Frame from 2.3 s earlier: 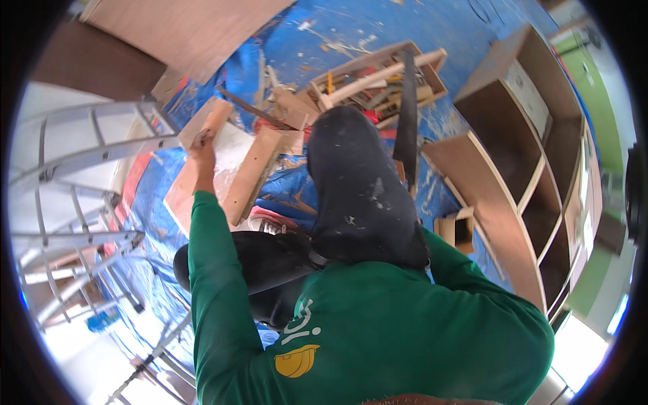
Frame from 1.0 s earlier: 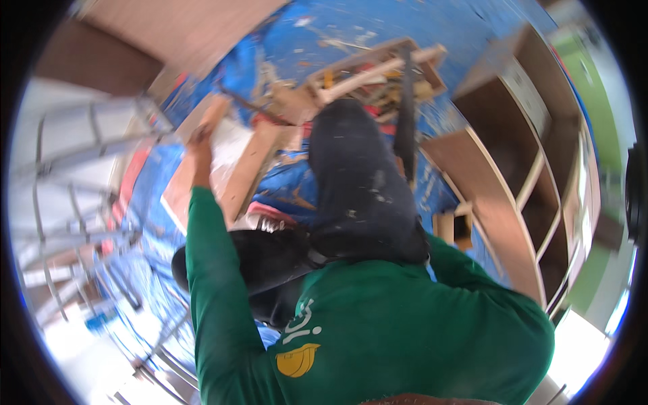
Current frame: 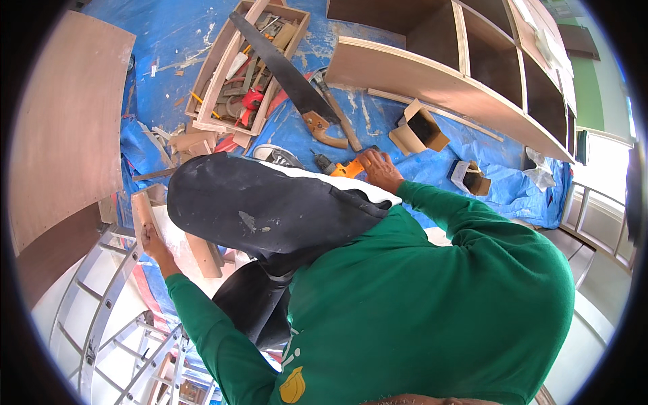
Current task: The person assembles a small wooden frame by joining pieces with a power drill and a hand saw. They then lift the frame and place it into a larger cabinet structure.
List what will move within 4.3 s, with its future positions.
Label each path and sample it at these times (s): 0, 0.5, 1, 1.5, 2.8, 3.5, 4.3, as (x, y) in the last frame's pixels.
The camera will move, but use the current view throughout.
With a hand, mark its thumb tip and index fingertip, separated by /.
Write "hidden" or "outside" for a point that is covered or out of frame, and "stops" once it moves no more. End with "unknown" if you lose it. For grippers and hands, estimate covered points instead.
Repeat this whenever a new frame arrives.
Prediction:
yellow cordless drill: (346, 168) (303, 140) (185, 75) (109, 178) (121, 204) stops
small wooden frame with two slats: (176, 238) (183, 218) (183, 211) (181, 208) (179, 213) stops
left hand: (147, 222)/(146, 218) (154, 216)/(154, 215) stops
right hand: (366, 175)/(359, 156) (373, 148)/(366, 144) (191, 114)/(191, 102) (121, 196)/(119, 183) (135, 213)/(138, 204) stops

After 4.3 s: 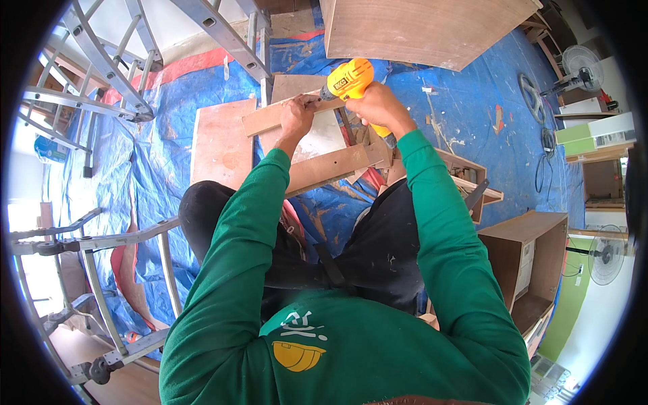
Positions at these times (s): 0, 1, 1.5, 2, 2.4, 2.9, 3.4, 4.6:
yellow cordless drill: (354, 84) (340, 66) (348, 67) (344, 64) (332, 63) (338, 65) (339, 71) (408, 250)
left hand: (317, 102)/(317, 98) (320, 110)/(317, 95) (323, 104)/(321, 99) (321, 101)/(320, 98) (321, 112)/(306, 95) (315, 118)/(305, 95) (317, 118)/(305, 95) (297, 120)/(290, 90)
right hand: (348, 102)/(350, 102) (336, 94)/(342, 92) (342, 96)/(343, 93) (339, 93)/(343, 91) (333, 89)/(336, 88) (334, 91)/(336, 88) (333, 92)/(335, 92) (406, 260)/(410, 251)

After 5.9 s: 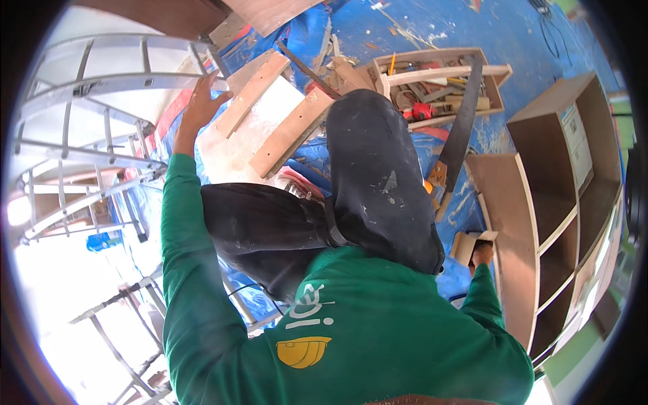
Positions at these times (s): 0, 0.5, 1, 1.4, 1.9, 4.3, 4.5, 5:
yellow cordless drill: (428, 187) hidden hidden hidden hidden (236, 69) (229, 73) (241, 71)
small wooden frame with two slats: (271, 111) (271, 111) (271, 111) (271, 111) (271, 111) (276, 113) (274, 113) (287, 108)
small dark screw: hidden hidden (400, 144) hidden hidden (218, 122) (217, 123) (225, 119)
left hand: (231, 92)/(216, 71) (250, 86)/(241, 61) (391, 147)/(413, 131) (215, 96)/(218, 94) (235, 112)/(227, 104) (244, 107)/(230, 99) (245, 108)/(231, 100) (236, 105)/(247, 109)
right hand: (480, 245)/(481, 244) (488, 247)/(494, 246) (420, 131)/(414, 133) (416, 172)/(417, 161) (411, 175)/(414, 160) (229, 100)/(232, 95) stops

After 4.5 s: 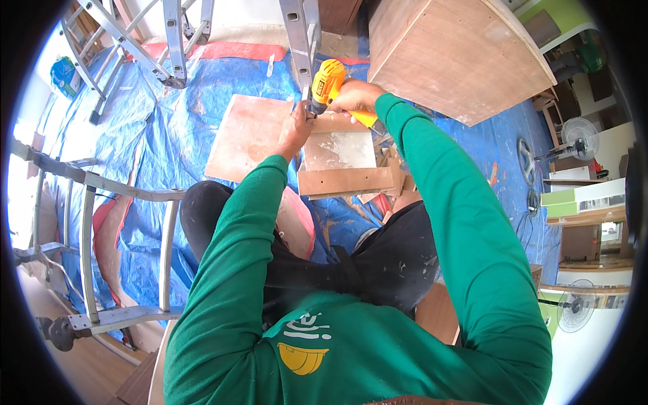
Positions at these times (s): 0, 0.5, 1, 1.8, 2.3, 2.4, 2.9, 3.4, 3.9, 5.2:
yellow cordless drill: (332, 85) (340, 92) (338, 95) (445, 132) (487, 151) (490, 152) (476, 145) (435, 131) (431, 131) (472, 182)
small wooden frame with two slats: (339, 151) (345, 155) (342, 154) (345, 154) (346, 153) (353, 154) (398, 177) (393, 140) (390, 136) (385, 126)
left hand: (313, 120)/(311, 103) (307, 110)/(305, 119) (309, 110)/(302, 122) (322, 113)/(306, 98) (337, 132)/(339, 105) (341, 130)/(345, 101) (359, 157)/(389, 117) (379, 132)/(392, 109) (395, 116)/(385, 107) (385, 135)/(399, 102)
right hand: (335, 112)/(341, 112) (340, 115)/(347, 115) (340, 116)/(341, 117) (420, 137)/(423, 132) (476, 137)/(470, 139) (481, 137)/(475, 137) (461, 133)/(456, 134) (420, 115)/(419, 115) (413, 115)/(409, 119) (475, 166)/(467, 166)

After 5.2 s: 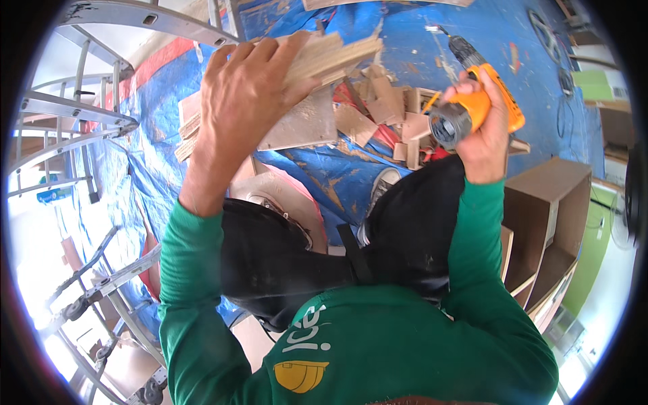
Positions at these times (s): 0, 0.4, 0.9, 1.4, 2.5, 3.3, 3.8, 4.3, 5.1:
yellow cordless drill: (486, 99) (439, 84) (469, 137) outside hidden hidden hidden hidden hidden
small wooden frame with two slats: (283, 91) (264, 73) (251, 107) hidden hidden hidden hidden hidden hidden
left hand: (310, 87)/(301, 32) (285, 72)/(279, 27) (249, 114)/(251, 81) unknown
right hand: (483, 72)/(471, 74) (420, 74)/(410, 82) (422, 135)/(421, 146) (269, 141)/(315, 86) unknown

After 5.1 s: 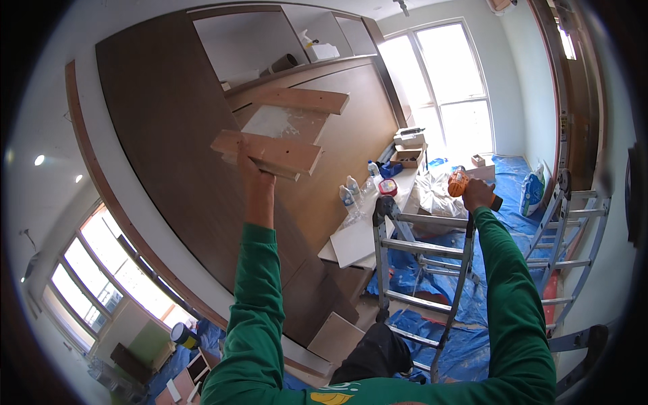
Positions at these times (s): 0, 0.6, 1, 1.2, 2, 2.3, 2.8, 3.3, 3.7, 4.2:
small wooden frame with two slats: (283, 130) (277, 151) (270, 154) (269, 150) (264, 148) (263, 148) (289, 187) (299, 214) (306, 225) (314, 219)
left hand: (241, 142)/(248, 140) (241, 166)/(247, 159) (232, 177)/(239, 166) (229, 174)/(237, 163) (223, 169)/(231, 158) (222, 167)/(228, 158) (254, 165)/(256, 156) (280, 175)/(285, 153) (298, 192)/(309, 167) (310, 190)/(320, 165)

